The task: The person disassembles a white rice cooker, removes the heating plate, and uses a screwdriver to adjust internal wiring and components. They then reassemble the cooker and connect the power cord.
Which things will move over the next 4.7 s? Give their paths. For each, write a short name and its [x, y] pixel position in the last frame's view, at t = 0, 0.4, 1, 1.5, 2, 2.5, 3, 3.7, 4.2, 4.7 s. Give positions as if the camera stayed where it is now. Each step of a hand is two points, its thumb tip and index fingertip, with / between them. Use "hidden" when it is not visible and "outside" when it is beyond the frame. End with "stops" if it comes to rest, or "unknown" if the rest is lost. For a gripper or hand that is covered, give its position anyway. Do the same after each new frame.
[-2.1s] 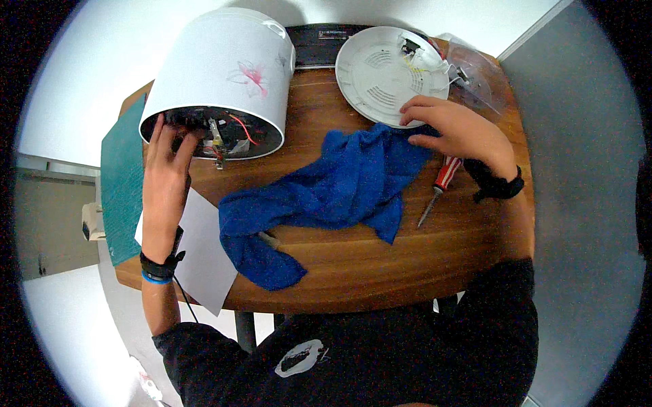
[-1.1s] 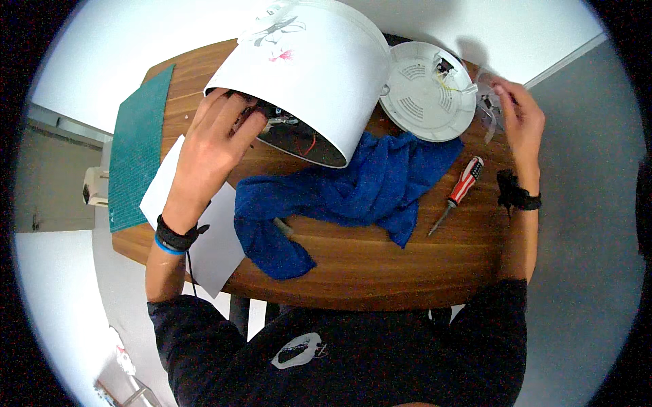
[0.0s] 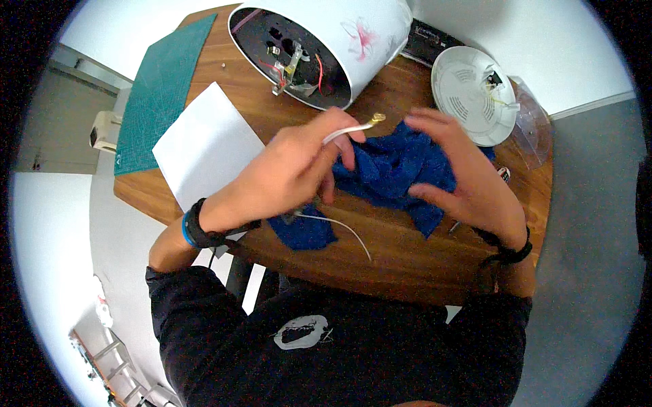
white rice cooker with flower print: [318, 46] [318, 46] [318, 46] [316, 45] [280, 52] [278, 59] [306, 21] [306, 21] [340, 32] [303, 28]
blue towel: [379, 175] [381, 173] [360, 152] [366, 164] stops
small component with two white wires: [318, 163] [321, 181] [297, 205] [167, 60] [193, 51] [238, 80] [387, 125] [410, 137] [396, 135] [405, 128]
left hand: [345, 142]/[360, 139] [348, 169]/[352, 100] [274, 199]/[297, 189] [164, 47]/[180, 33] [189, 21]/[204, 33] [222, 63]/[245, 62] [371, 85]/[387, 91] [394, 159]/[407, 122] [325, 33]/[347, 15] [251, 3]/outside
right hand: [416, 187]/[407, 127] [435, 191]/[412, 153] [432, 183]/[428, 133] [357, 96]/[374, 21] [339, 4]/outside [363, 97]/[336, 18] [430, 116]/[412, 123] [435, 76]/[419, 66] [407, 108]/[402, 105] [407, 95]/[401, 94]

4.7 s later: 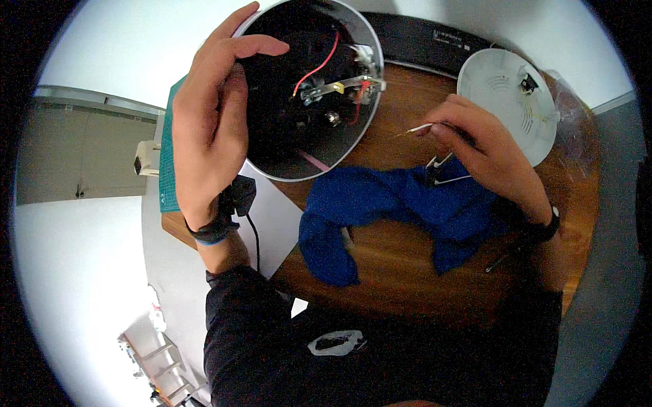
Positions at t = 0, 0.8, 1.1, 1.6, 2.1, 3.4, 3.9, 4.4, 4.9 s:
white rice cooker with flower print: [297, 90] [366, 57] [364, 60] [362, 65] [357, 74] [383, 58] [388, 64] stops
small component with two white wires: [436, 169] [474, 137] [476, 120] [437, 102] [458, 93] [456, 107] [462, 93] [471, 98] [495, 108]
left hand: [238, 66]/[275, 41] [285, 71]/[317, 55] [286, 75]/[313, 49] [306, 84]/[315, 42] [331, 43]/[324, 20] [380, 92]/[382, 81] [366, 97]/[353, 82] [360, 96]/[338, 97] [354, 98]/[328, 106]
right hand: [435, 131]/[429, 128] [463, 104]/[469, 110] [463, 106]/[478, 111] [418, 92]/[431, 87] [444, 81]/[451, 71] [436, 96]/[443, 85] [440, 93]/[448, 83] [444, 97]/[452, 85] [464, 83]/[468, 86]

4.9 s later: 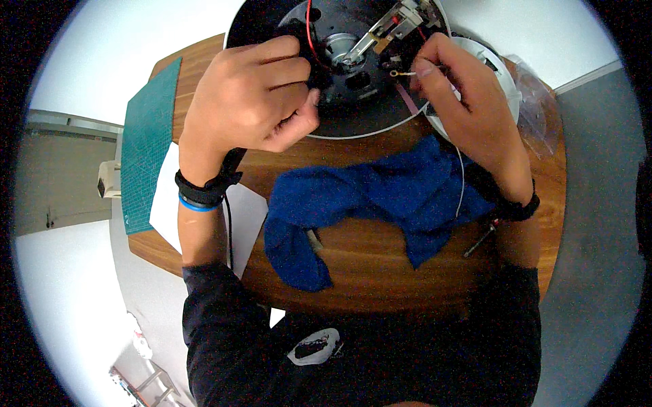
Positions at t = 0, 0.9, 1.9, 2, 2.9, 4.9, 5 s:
white rice cooker with flower print: [338, 55] [340, 55] [343, 53] [346, 51] [362, 53] [334, 112] [334, 113]
small component with two white wires: [450, 90] [459, 99] [414, 91] [417, 89] [448, 56] [458, 145] [458, 149]
left hand: [310, 93]/[284, 102] [324, 77]/[310, 75] [241, 21]/outside [244, 20]/outside outside [227, 126]/[244, 67] [222, 124]/[242, 70]
right hand: [418, 68]/[422, 72] [426, 79]/[447, 73] [409, 79]/[403, 64] [410, 77]/[404, 60] [436, 57]/[430, 35] [425, 159]/[434, 90] [424, 166]/[432, 93]

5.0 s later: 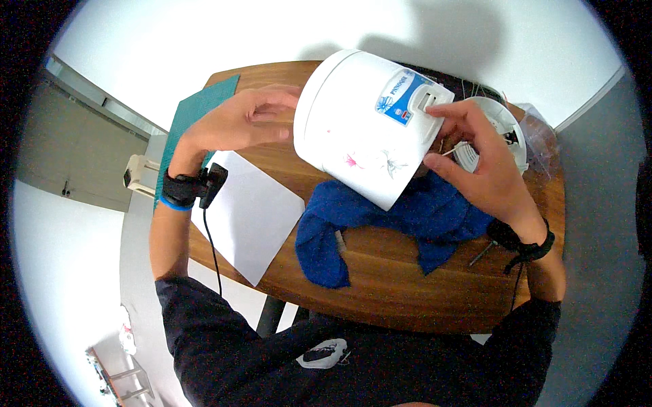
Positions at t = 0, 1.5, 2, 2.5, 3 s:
small component with two white wires: [450, 151] [443, 147] [461, 124] [453, 140] [458, 142]
left hand: [291, 124]/[308, 91] [308, 103]/[312, 90] [313, 115]/[308, 90] [316, 122]/[312, 115] [306, 181]/[321, 159]
right hand: [428, 161]/[433, 115] [414, 173]/[428, 115] [428, 120]/[437, 88] [429, 135]/[431, 86] [436, 123]/[431, 77]

